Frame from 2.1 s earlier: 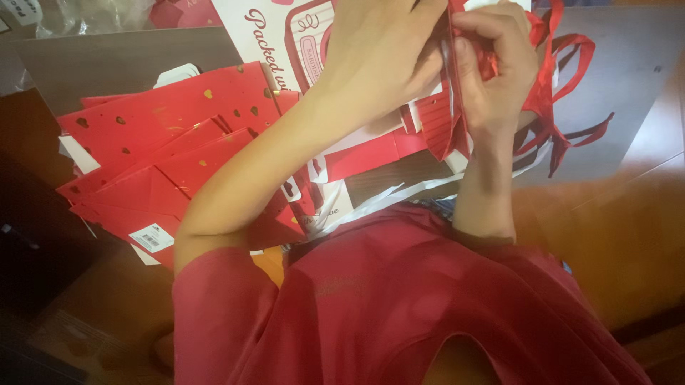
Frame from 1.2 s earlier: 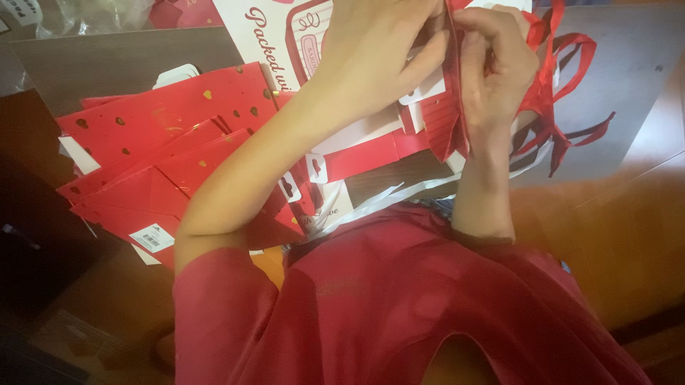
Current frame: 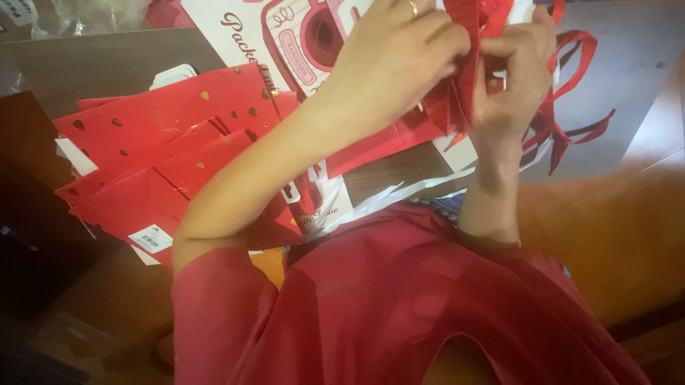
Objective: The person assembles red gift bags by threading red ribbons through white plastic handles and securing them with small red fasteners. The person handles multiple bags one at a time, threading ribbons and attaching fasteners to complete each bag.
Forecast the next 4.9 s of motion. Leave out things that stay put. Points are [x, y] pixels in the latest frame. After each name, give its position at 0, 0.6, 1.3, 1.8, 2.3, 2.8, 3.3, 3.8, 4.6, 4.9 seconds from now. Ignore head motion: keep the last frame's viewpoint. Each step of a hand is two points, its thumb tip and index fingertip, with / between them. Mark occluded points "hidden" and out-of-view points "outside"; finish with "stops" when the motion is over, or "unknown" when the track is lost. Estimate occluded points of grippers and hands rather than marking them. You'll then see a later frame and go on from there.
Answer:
white 'Packed with Love' gift bag: [321, 56] [321, 53] [322, 54] [321, 53] [323, 53] [317, 54] [318, 48] [582, 90] [194, 145] [194, 145]
red 'Happy' gift bag with gold hearts: hidden hidden hidden hidden hidden hidden hidden hidden [534, 88] [431, 66]
left hand: [442, 70]/[444, 56] [460, 80]/[430, 62] [442, 63]/[441, 52] [448, 65]/[437, 49] [454, 73]/[432, 58] [442, 49]/[427, 47] [445, 1]/outside [669, 58]/outside [575, 50]/[560, 45] [523, 32]/[516, 23]
right hand: [475, 53]/[483, 53] [448, 55]/[473, 53] [457, 56]/[472, 56] [455, 51]/[469, 50] [482, 51]/[479, 50] [521, 72]/[515, 53] [447, 70]/[467, 49] [663, 123]/[667, 101] [541, 115]/[534, 94] [558, 75]/[547, 63]

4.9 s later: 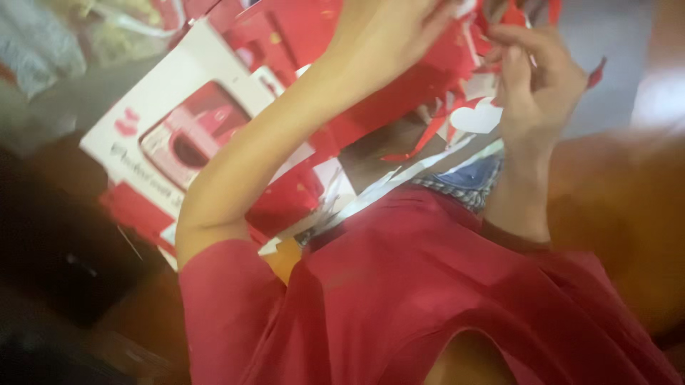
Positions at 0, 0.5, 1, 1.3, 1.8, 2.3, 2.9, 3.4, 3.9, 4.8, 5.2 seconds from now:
red 'Happy' gift bag with gold hearts: [380, 64] [358, 68] [346, 78] [351, 65] [355, 66] [345, 69] [345, 73] [346, 74] [345, 74] stops
red ribbon handle: hidden hidden [412, 17] hidden hidden hidden hidden [384, 15] [390, 36] [385, 49] [383, 48]
left hand: [458, 13]/[453, 5] [379, 19]/outside [390, 11]/[389, 5] [412, 39]/[425, 14] [407, 40]/[402, 31] [420, 46]/[427, 21] [425, 42]/[414, 34] [405, 12]/[396, 12] [412, 58]/[393, 49] [389, 59]/[385, 48] [394, 64]/[375, 55]
right hand: [512, 45]/[500, 36] [502, 41]/[493, 21] [426, 51]/[432, 16] [437, 46]/outside [436, 52]/[435, 3] [441, 48]/[438, 9] [447, 45]/[439, 14] [448, 38]/outside [449, 32]/[440, 14] [432, 55]/[430, 50] [432, 59]/[428, 48]

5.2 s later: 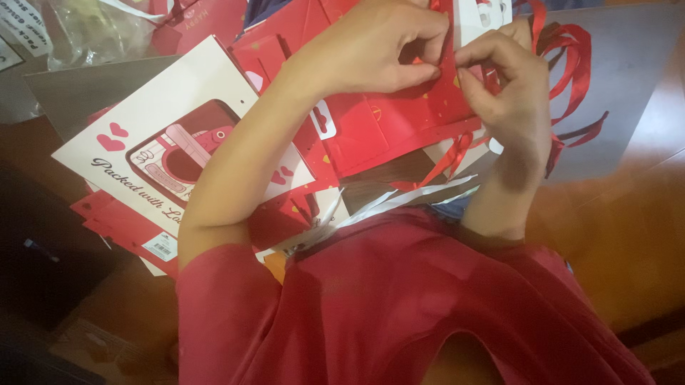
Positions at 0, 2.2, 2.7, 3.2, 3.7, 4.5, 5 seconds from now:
red 'Happy' gift bag with gold hearts: [371, 78] [364, 77] [365, 77] [367, 76] [367, 76] [364, 76] [358, 80]
red ribbon handle: [420, 56] hidden [368, 80] [367, 81] [364, 82] [359, 51] [352, 74]
right hand: [461, 74]/[459, 63] [439, 26]/[436, 8] [450, 8]/outside [455, 9]/[454, 7] [458, 11]/[457, 11] [434, 87]/[441, 60] [423, 102]/[414, 70]

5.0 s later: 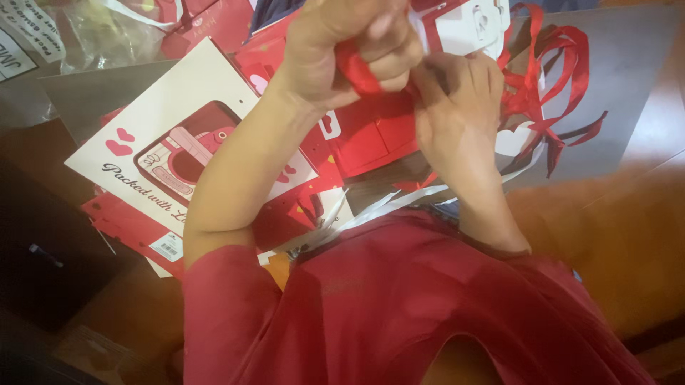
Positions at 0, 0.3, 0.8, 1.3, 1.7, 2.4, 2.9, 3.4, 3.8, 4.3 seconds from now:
red 'Happy' gift bag with gold hearts: [364, 80] [360, 71] [361, 69] [358, 67] [369, 77] [387, 79] [401, 83] [402, 81] [402, 75] [399, 67]
red ribbon handle: [359, 73] [367, 116] [432, 189] [364, 170] stops
white ribbon handle: hidden hidden hidden hidden hidden [420, 63] [422, 77] [477, 35] [499, 19] [523, 61]
left hand: outside/[365, 43] [388, 83]/[388, 105] [429, 224]/[420, 208] [471, 104]/[473, 87] [409, 71]/[397, 69] [399, 84]/[378, 82] [375, 87]/[366, 91] [407, 115]/[418, 54] [401, 77]/[412, 66] [346, 94]/[361, 82]
right hand: [427, 103]/[419, 71] [422, 100]/[417, 75] [446, 91]/[434, 59] [426, 88]/[436, 58] [461, 79]/[498, 24] [428, 78]/[437, 51] [510, 45]/[496, 49] [474, 40]/[485, 38] [508, 23]/[506, 33] [565, 17]/outside

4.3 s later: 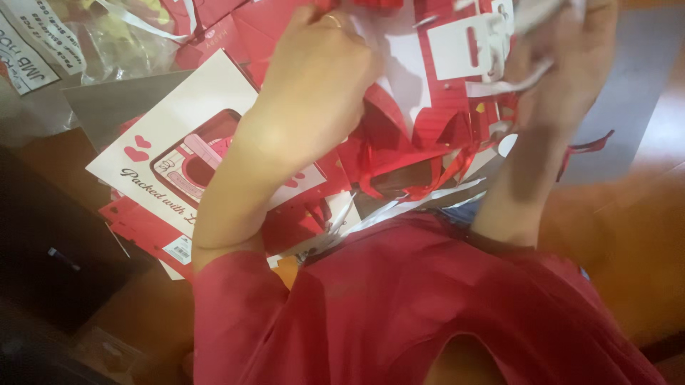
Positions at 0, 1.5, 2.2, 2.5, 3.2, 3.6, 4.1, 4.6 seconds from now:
white ribbon handle: [524, 59] [495, 17] [492, 18] [496, 18] [497, 29] [491, 29] [485, 36] [474, 41]
left hand: [344, 98]/[359, 86] [405, 20]/[407, 8] [399, 32]/[393, 26] [390, 39]/[388, 29] [395, 86]/[396, 68] [407, 91]/[397, 78] [400, 91]/[392, 85] [402, 94]/[393, 88]
right hand: [568, 12]/outside [430, 39]/[433, 16] [424, 44]/[429, 10] [434, 35]/[438, 23] [435, 104]/[432, 78] [433, 100]/[434, 76] [442, 91]/[431, 74] [444, 91]/[426, 77]

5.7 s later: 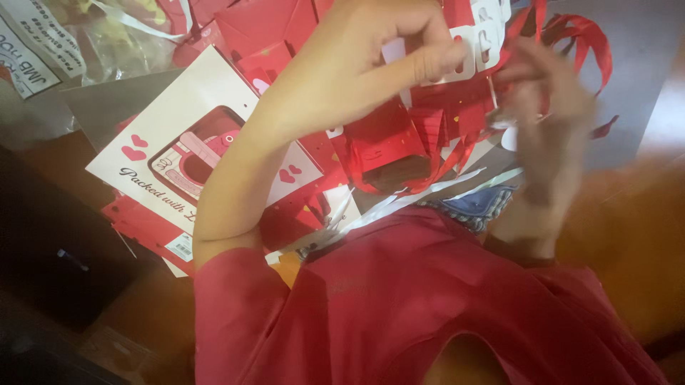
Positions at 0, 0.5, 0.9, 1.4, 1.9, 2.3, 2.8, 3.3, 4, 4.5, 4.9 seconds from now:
red 'Happy' gift bag with gold hearts: [391, 70] [450, 55] [302, 59] [210, 141] stops
red 'Valentine's Day' gift bag: hidden hidden hidden [385, 66] [366, 76] [367, 79] [367, 75] [364, 73] [364, 83] stops
white ribbon handle: [541, 69] [544, 82] [547, 95] [547, 95] [547, 95] [547, 95] [547, 95] [547, 95] hidden hidden hidden
red satin ribbon handle: hidden hidden hidden hidden hidden [398, 32] [465, 141] [407, 58] [399, 65] [402, 72] [386, 62]
left hand: [456, 60]/[441, 70] [454, 86]/[433, 80] [482, 120]/[446, 88] [432, 60]/[415, 50] [424, 59]/[433, 49] [399, 8]/[411, 7] [457, 122]/[454, 114] outside/[397, 13] [406, 74]/[402, 57] [422, 94]/[402, 61] [402, 81]/[392, 69]
right hand: [521, 94]/[519, 51] [519, 80]/[625, 9] [462, 115]/[513, 41] [434, 80]/[431, 55] [463, 74]/[467, 42] [444, 79]/[455, 67] [409, 80]/[420, 23] [451, 85]/[446, 49] [480, 50]/[488, 40] [454, 67]/[462, 34] [449, 81]/[443, 67]

